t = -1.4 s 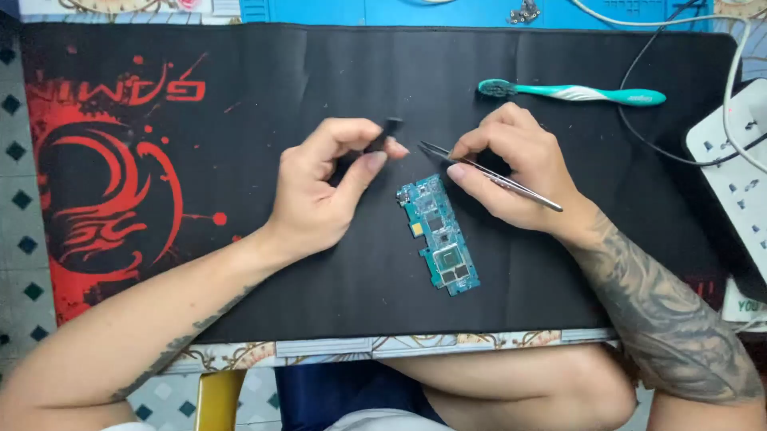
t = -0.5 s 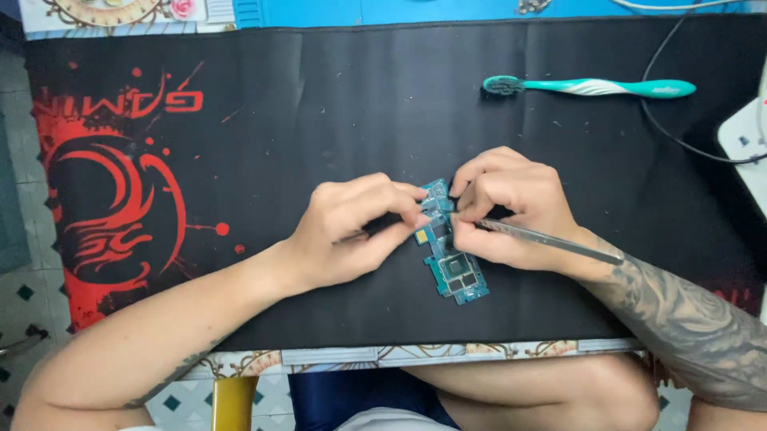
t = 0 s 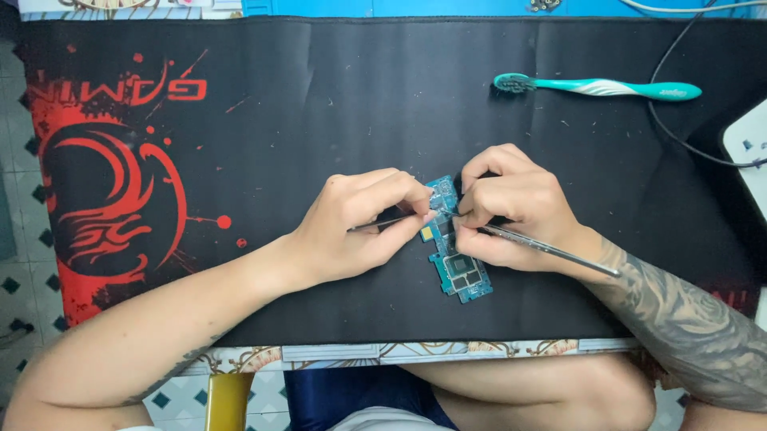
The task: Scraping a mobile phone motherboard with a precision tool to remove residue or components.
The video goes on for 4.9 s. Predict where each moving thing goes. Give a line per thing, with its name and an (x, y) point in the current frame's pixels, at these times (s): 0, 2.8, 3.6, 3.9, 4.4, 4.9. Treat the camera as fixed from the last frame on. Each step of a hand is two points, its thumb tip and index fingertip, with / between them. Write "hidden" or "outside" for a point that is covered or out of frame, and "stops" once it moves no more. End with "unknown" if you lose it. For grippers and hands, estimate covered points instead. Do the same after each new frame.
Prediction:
black tweezers: (383, 223) hidden hidden (403, 233) (398, 194) (396, 196)
silver metal precision scraper: (537, 245) (552, 223) (562, 211) (565, 209) (546, 169) (544, 186)
left hand: (421, 212)/(426, 217) outside unknown
right hand: (450, 215)/(474, 232) (481, 198)/(486, 206) (481, 196)/(491, 195) (477, 200)/(488, 200) (470, 186)/(476, 191) (468, 199)/(474, 205)

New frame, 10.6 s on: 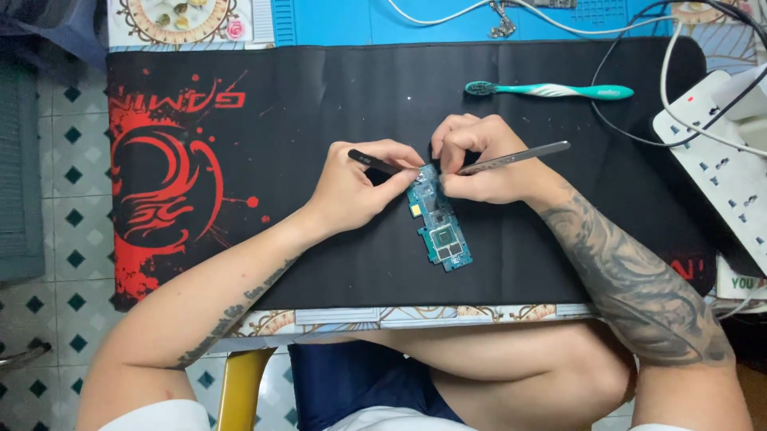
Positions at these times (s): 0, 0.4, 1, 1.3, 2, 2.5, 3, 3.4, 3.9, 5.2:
right hand: (445, 177)/(452, 183) (437, 178)/(442, 183) (440, 175)/(445, 179) (441, 166)/(444, 164) (440, 174)/(445, 179) stops

